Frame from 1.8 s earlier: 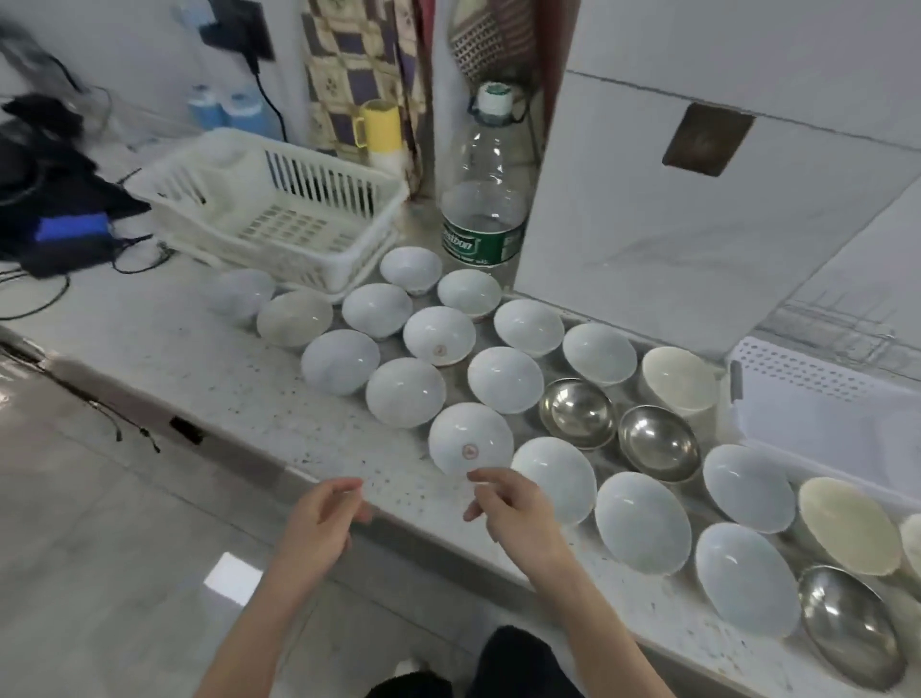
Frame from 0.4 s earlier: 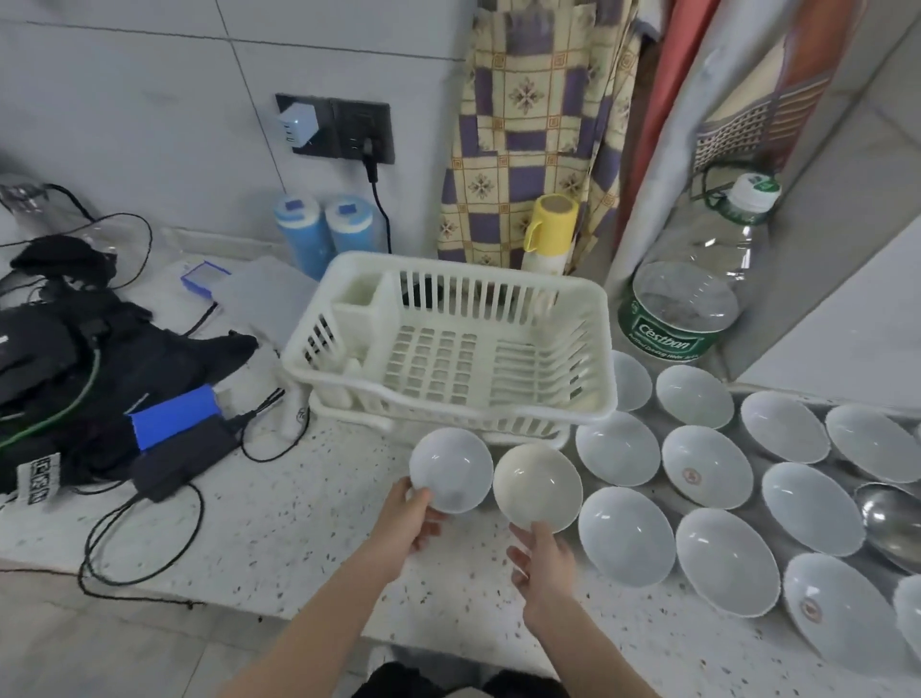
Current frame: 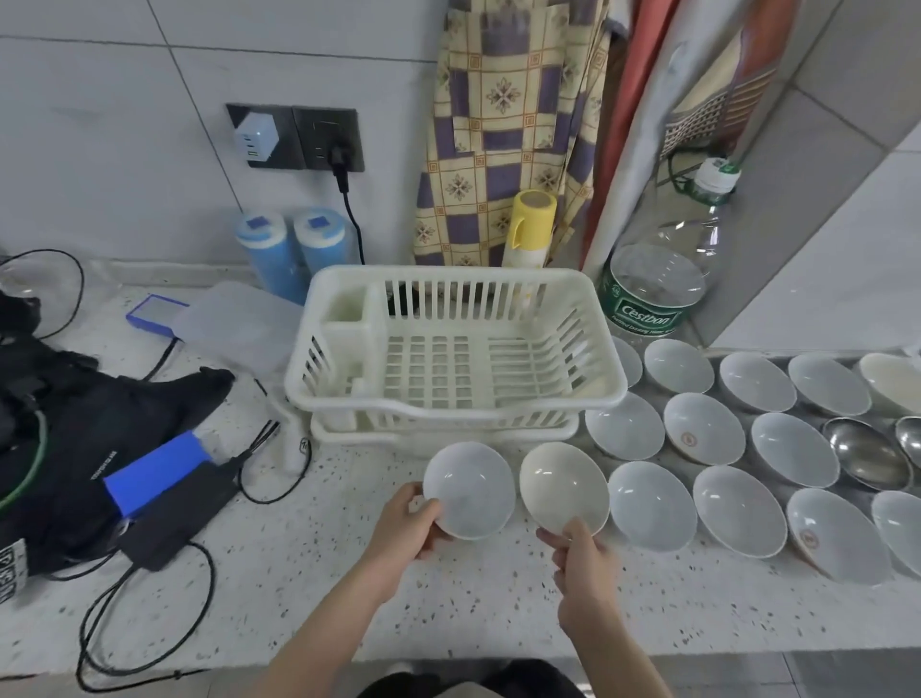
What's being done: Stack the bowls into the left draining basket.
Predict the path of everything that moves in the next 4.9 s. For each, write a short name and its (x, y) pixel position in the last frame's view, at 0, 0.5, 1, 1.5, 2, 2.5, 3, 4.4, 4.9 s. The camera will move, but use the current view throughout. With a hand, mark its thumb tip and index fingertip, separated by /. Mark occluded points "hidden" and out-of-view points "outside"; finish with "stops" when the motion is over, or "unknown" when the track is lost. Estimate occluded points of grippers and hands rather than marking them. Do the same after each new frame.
small bluish-white bowl: (469, 491) (452, 401) (391, 304) (384, 293) (397, 306) (415, 314) (417, 318) (417, 334) (417, 334)
small cream bowl: (564, 489) (590, 377) (476, 312) (429, 328) (428, 338) (422, 349) (415, 361) stops
left hand: (436, 514)/(441, 490) (413, 436)/(436, 412) (366, 337)/(376, 334) (363, 325)/(377, 318) (370, 332)/(378, 328) (384, 329)/(393, 327) (396, 322)/(379, 308) (481, 448)/(496, 452) (600, 532)/(592, 532)
right hand: (567, 534)/(557, 528) (600, 436)/(603, 447) (499, 333)/(490, 345) (455, 351)/(449, 353) (445, 353)/(433, 354) (449, 306)/(444, 303) (455, 320)/(449, 311) (565, 431)/(556, 406) (693, 499)/(681, 502)

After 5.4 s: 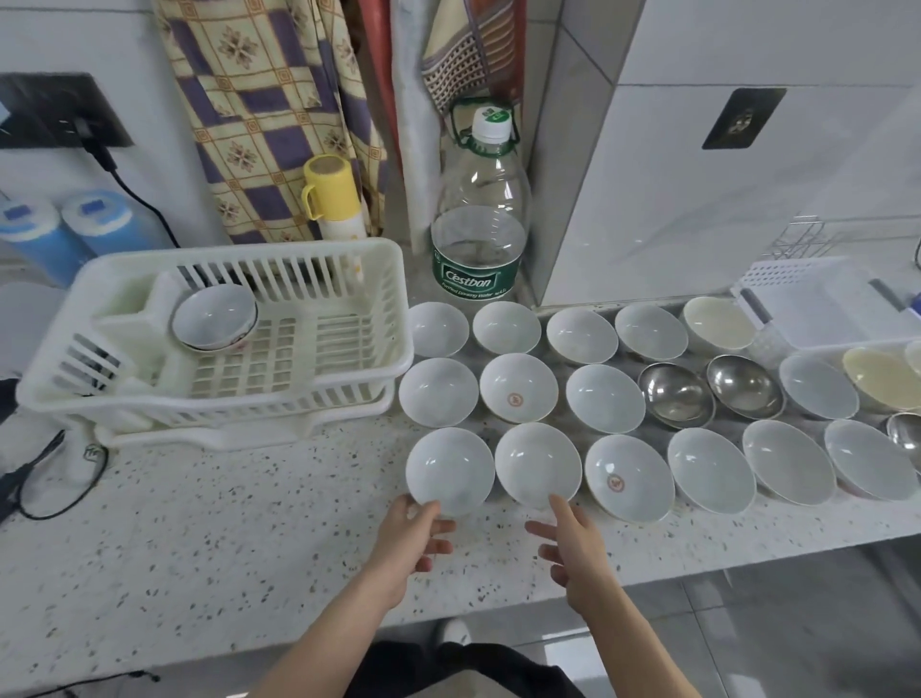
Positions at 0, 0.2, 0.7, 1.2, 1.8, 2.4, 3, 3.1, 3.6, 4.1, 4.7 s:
white ceramic bowl: (449, 471) (448, 470) (439, 471) (335, 420) (116, 341) (82, 271) (139, 272) (150, 274) (170, 292) (182, 297) (211, 297)
off-white ceramic bowl: (538, 463) (537, 465) (534, 469) (468, 410) (265, 276) (223, 295) (226, 310) (227, 310) (241, 322) (217, 342) (217, 342)
left hand: (439, 502)/(430, 494) (436, 508)/(434, 491) (416, 514)/(423, 487) (292, 469)/(316, 447) (75, 384)/(100, 363) (45, 306)/(67, 293) (96, 298)/(118, 288) (107, 300)/(131, 292) (119, 310)/(151, 300) (132, 314)/(151, 302) (166, 309)/(161, 288)
right hand: (551, 495)/(548, 502) (550, 492)/(549, 493) (548, 501)/(556, 487) (475, 461)/(474, 463) (284, 294)/(266, 289) (244, 289)/(241, 307) (253, 304)/(249, 323) (251, 300)/(244, 318) (251, 308)/(251, 323) (211, 286)/(221, 290) (250, 300)/(253, 299)

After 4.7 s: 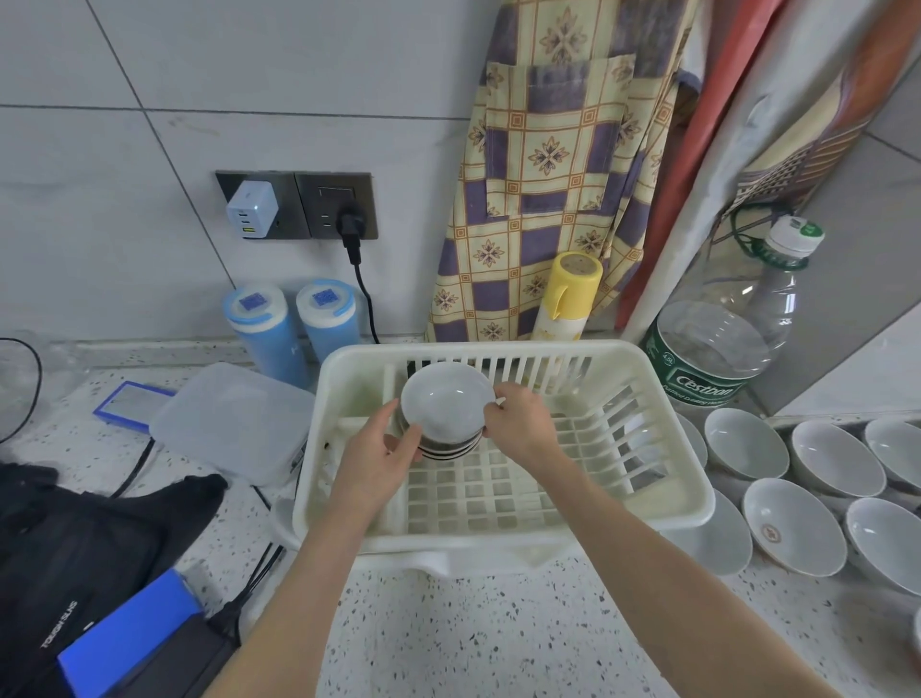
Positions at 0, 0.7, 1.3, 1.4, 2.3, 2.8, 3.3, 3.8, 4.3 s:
white ceramic bowl: (448, 402) (444, 407) (443, 406) (443, 406) (442, 405) (442, 411) (431, 412) stops
left hand: (418, 420)/(399, 391) (440, 445)/(410, 397) (430, 437)/(402, 396) (429, 435)/(400, 396) (433, 440)/(409, 400) (433, 445)/(410, 408) (429, 433)/(434, 424) (713, 594)/(707, 601) (700, 563)/(694, 562)
right hand: (498, 410)/(489, 405) (482, 407)/(488, 405) (461, 427)/(465, 436) (461, 424)/(466, 435) (507, 451)/(509, 453) (508, 450)/(510, 454) (633, 511)/(612, 500) (802, 586)/(781, 590) (828, 564)/(809, 565)

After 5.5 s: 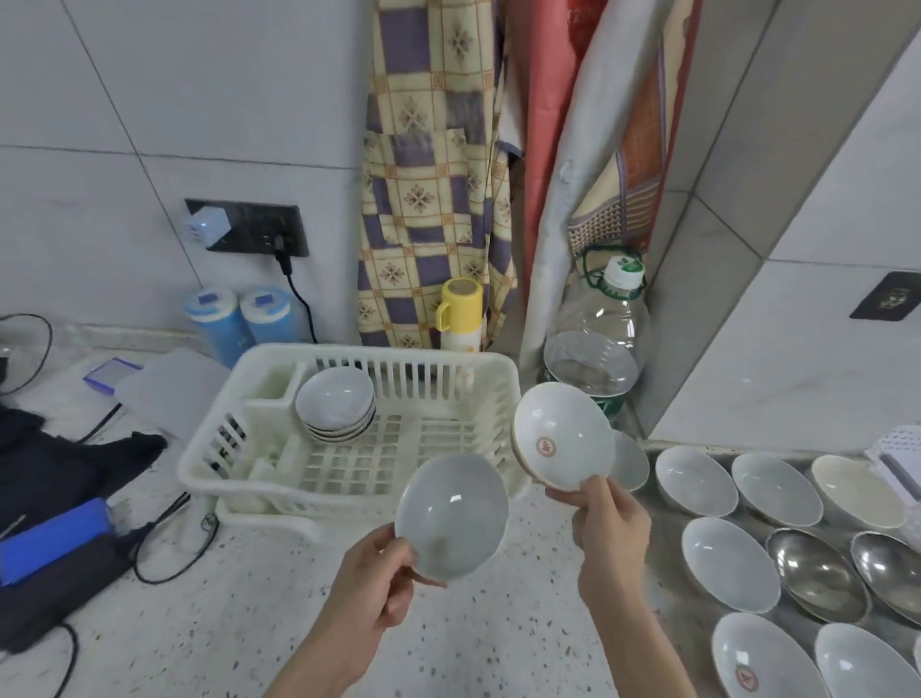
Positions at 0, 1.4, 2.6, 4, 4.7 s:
white bowl with red-patterned outside: (452, 515) (339, 373) (418, 386) (412, 406) (404, 415)
small white bowl with red emblem: (563, 436) (413, 412) (408, 441) stops
left hand: (406, 560)/(429, 538) (315, 409)/(320, 403) (383, 395)/(384, 395) (389, 427)/(389, 425) (453, 457)/(464, 472)
right hand: (582, 488)/(567, 494) (438, 435)/(428, 431) (450, 406)/(448, 392) (438, 413)/(444, 407) (581, 450)/(570, 452)

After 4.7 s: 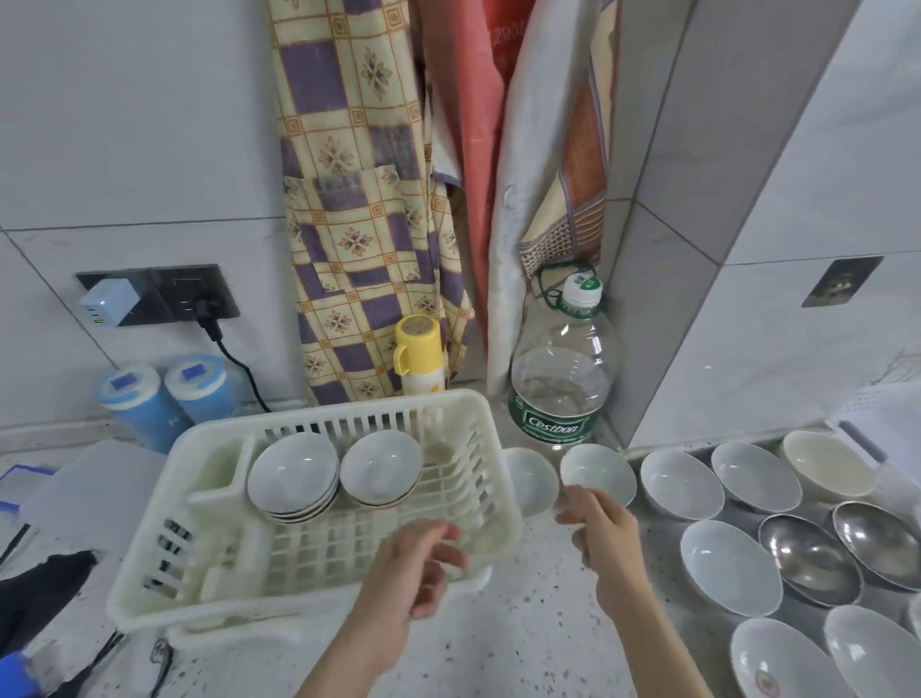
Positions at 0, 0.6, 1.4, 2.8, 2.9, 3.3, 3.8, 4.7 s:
small white ceramic bowl: (530, 481) (530, 481) (545, 493) (270, 468) (266, 467) (262, 459) (259, 460) (271, 463)
small greenish-white bowl: (599, 474) (599, 474) (628, 489) (384, 449) (367, 446) (339, 458) (336, 467) (318, 475)
left hand: (442, 528)/(457, 541) (551, 506)/(558, 519) (543, 528)/(545, 525) (261, 504)/(280, 497) (258, 503)/(276, 496) (252, 493)/(269, 482) (251, 498)/(265, 482) (259, 498)/(274, 486)
right hand: (574, 488)/(563, 491) (615, 502)/(609, 512) (644, 530)/(631, 528) (442, 470)/(425, 480) (428, 465)/(413, 479) (412, 468)/(403, 485) (411, 469)/(411, 466) (417, 464)/(428, 452)

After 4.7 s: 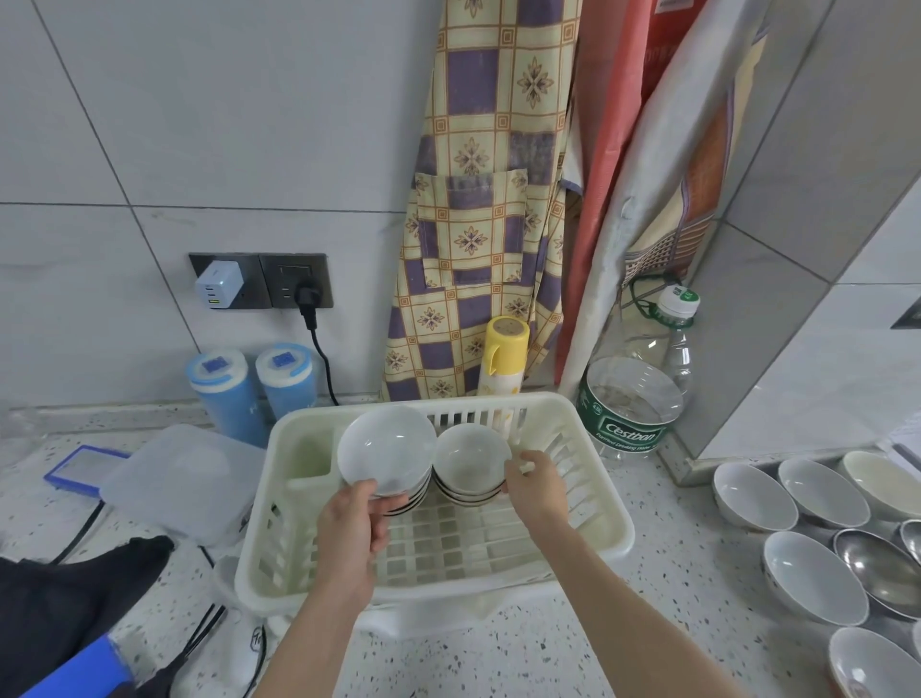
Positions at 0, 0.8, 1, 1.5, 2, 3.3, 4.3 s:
small white ceramic bowl: (386, 450) (497, 449) (494, 436) (475, 448) stops
larger white bowl with red emblem: (875, 665) (875, 665) (875, 665) (875, 665) (875, 665) (875, 665) (876, 688)
left hand: (376, 485)/(387, 474) (465, 464)/(473, 480) (465, 491)/(468, 508) (451, 467)/(459, 488) (449, 473)/(456, 489) (464, 496)/(471, 499) (857, 686)/(842, 687)
right hand: (512, 462)/(516, 451) (535, 468)/(517, 464) (531, 451)/(517, 456) (514, 451)/(507, 477) (514, 457)/(512, 475) (532, 472)/(528, 467) outside

